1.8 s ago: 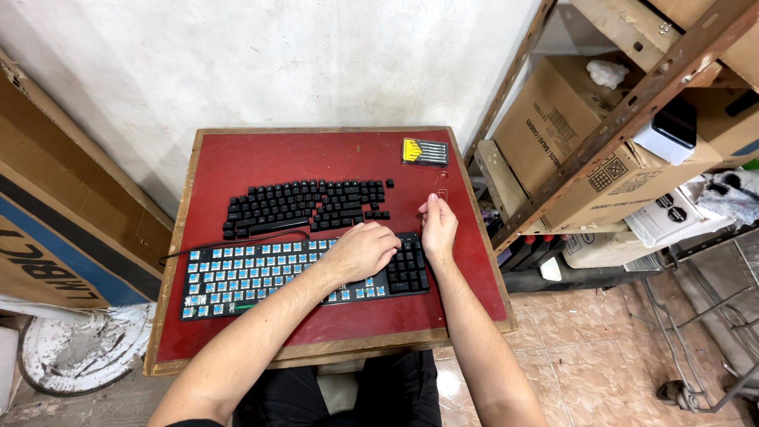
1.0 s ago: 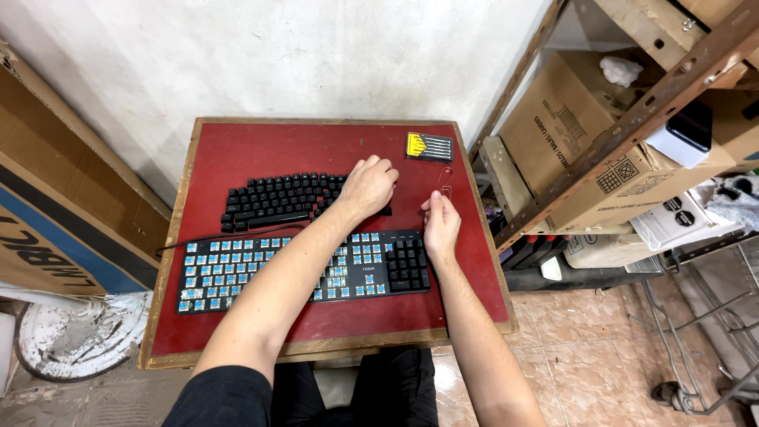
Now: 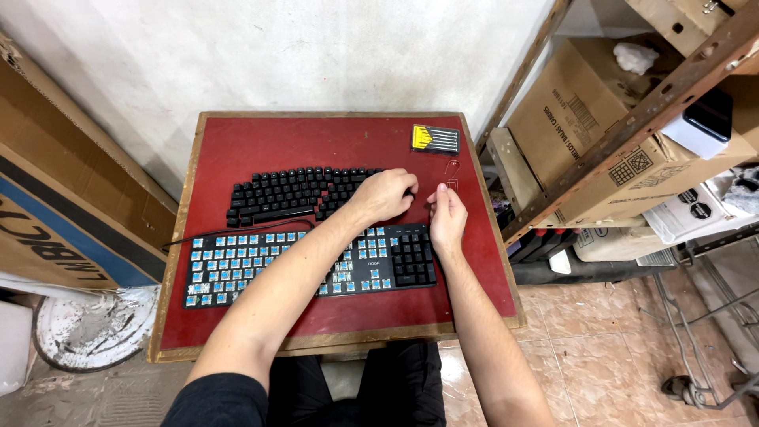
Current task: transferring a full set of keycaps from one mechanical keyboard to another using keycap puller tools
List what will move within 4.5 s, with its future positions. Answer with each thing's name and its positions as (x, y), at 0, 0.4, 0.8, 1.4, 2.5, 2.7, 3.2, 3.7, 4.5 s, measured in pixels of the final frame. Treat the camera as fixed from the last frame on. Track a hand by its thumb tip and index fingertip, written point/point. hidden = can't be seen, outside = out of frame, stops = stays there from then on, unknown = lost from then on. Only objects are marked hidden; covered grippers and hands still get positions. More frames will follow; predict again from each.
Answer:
black keycap: (409, 191) (386, 229) (395, 239) (398, 236) (397, 238) (396, 239) (396, 239) (396, 239) hidden
left hand: (409, 199)/(410, 194) (394, 236)/(392, 232) (396, 242)/(394, 242) (392, 240)/(396, 240) (384, 241)/(392, 240) (360, 247)/(369, 235) (251, 248)/(240, 232) (198, 254)/(196, 240) (324, 231)/(317, 218)
right hand: (442, 185)/(427, 201) (441, 185)/(427, 201) (443, 185)/(429, 200) (442, 185)/(429, 200) (442, 185)/(428, 202) (440, 186)/(427, 201) (438, 217)/(427, 217) (447, 243)/(435, 232) (402, 214)/(404, 211)

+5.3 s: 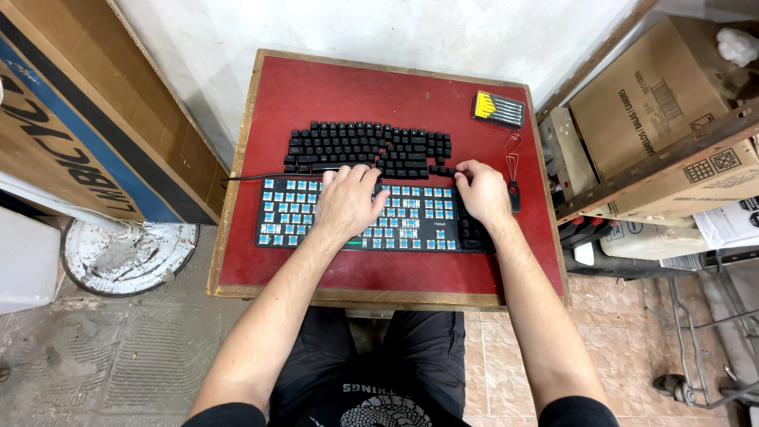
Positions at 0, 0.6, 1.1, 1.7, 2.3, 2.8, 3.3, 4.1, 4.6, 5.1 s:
black keycap: (452, 172) (452, 172) (456, 172) (455, 241) stops
right hand: (458, 175)/(458, 168) (458, 176)/(458, 169) (455, 179)/(456, 168) (464, 245)/(460, 230) (459, 251)/(457, 239) (459, 251)/(456, 239) (458, 249)/(456, 237) (457, 244)/(458, 229) (452, 176)/(448, 167) (452, 181)/(452, 174)

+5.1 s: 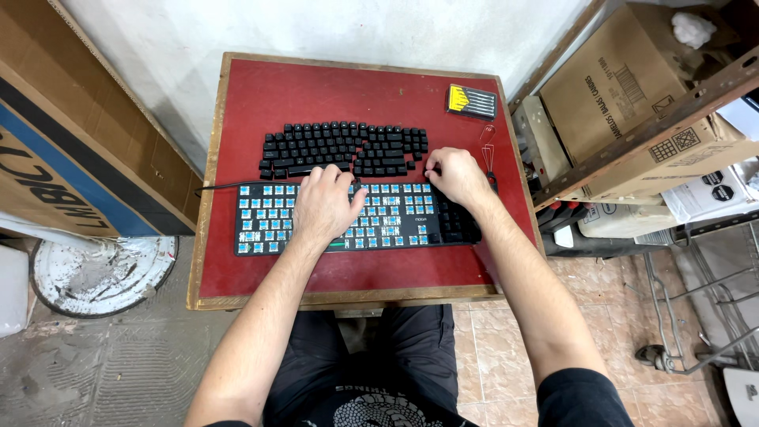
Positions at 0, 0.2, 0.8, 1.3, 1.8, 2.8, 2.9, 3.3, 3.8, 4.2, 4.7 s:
black keycap: (431, 172) (430, 180) (424, 237) stops
black keycap: (410, 165) (410, 165) (410, 165) (410, 165) (410, 165) (410, 165) (411, 166) (415, 174) (417, 210) (414, 239) (413, 240)
right hand: (430, 176)/(429, 170) (433, 183)/(432, 176) (428, 239)/(427, 234) (427, 244)/(428, 240) (428, 248)/(429, 243) (420, 173)/(415, 161) (419, 173)/(414, 163) (417, 177)/(417, 170) (422, 208)/(421, 201) (421, 242)/(417, 238) (419, 246)/(418, 243)

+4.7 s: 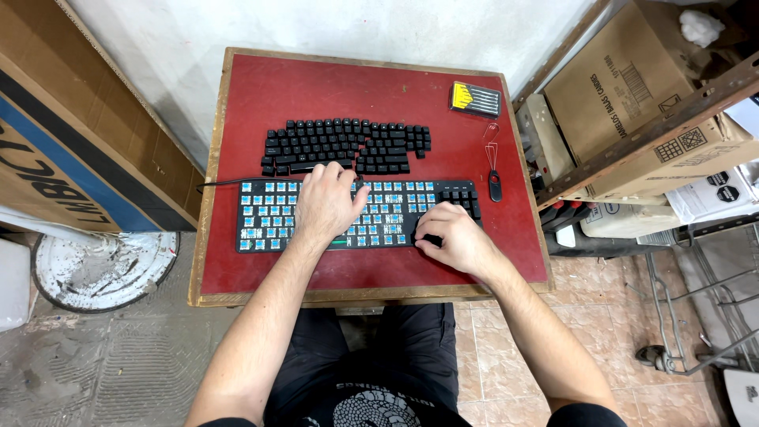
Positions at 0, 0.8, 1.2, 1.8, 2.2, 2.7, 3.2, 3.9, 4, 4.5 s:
black keycap: (421, 154) (421, 154) (421, 154) (429, 170) (430, 215) (427, 227) stops
right hand: (421, 244)/(420, 241) (429, 193)/(427, 180) (428, 170)/(425, 153) (430, 174)/(429, 168) (433, 218)/(430, 213) (429, 230)/(427, 226) (442, 228)/(431, 228) (440, 173)/(435, 161) (437, 163)/(434, 148) (433, 164)/(431, 151)

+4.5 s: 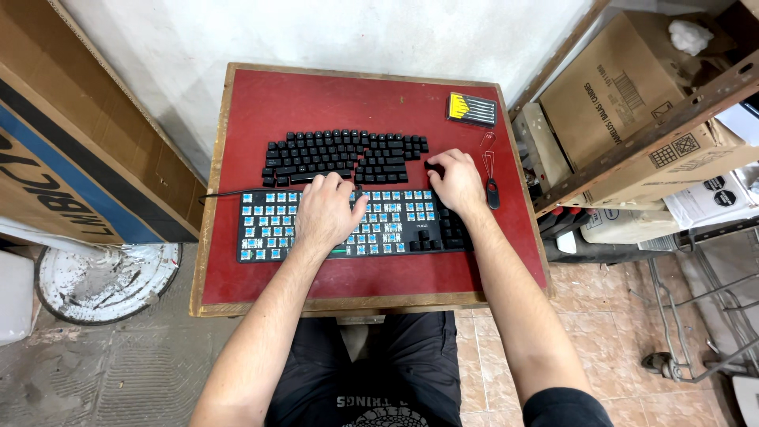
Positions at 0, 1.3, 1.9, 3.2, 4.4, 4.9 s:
black keycap: (428, 165) (431, 216) stops
black keycap: (416, 155) (416, 155) (416, 155) (421, 175) (419, 212) (419, 216)
right hand: (432, 173)/(430, 160) (437, 218)/(434, 215) (444, 206)/(440, 196) (424, 178)/(425, 169) (427, 218)/(423, 216) (434, 221)/(422, 213)

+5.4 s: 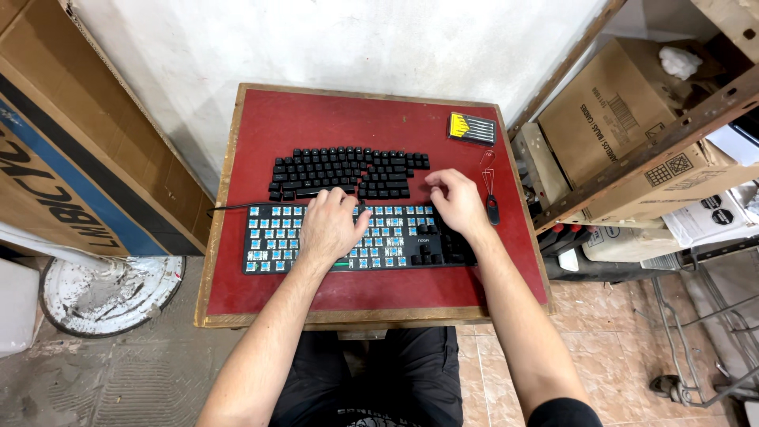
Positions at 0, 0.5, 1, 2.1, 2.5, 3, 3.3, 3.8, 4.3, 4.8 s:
black keycap: (410, 173) (417, 183) (424, 186) (411, 230) stops
black keycap: (426, 165) (426, 165) (426, 165) (426, 165) (426, 165) (426, 165) (426, 165) (427, 171) (432, 178) (430, 212)
right hand: (434, 191)/(427, 182) (425, 191)/(419, 180) (425, 190)/(425, 183) (418, 237)/(416, 233) (421, 236)/(416, 233) (434, 199)/(430, 189) (432, 180)/(433, 169) (429, 187)/(429, 171) (432, 182)/(436, 176) (434, 215)/(435, 205)

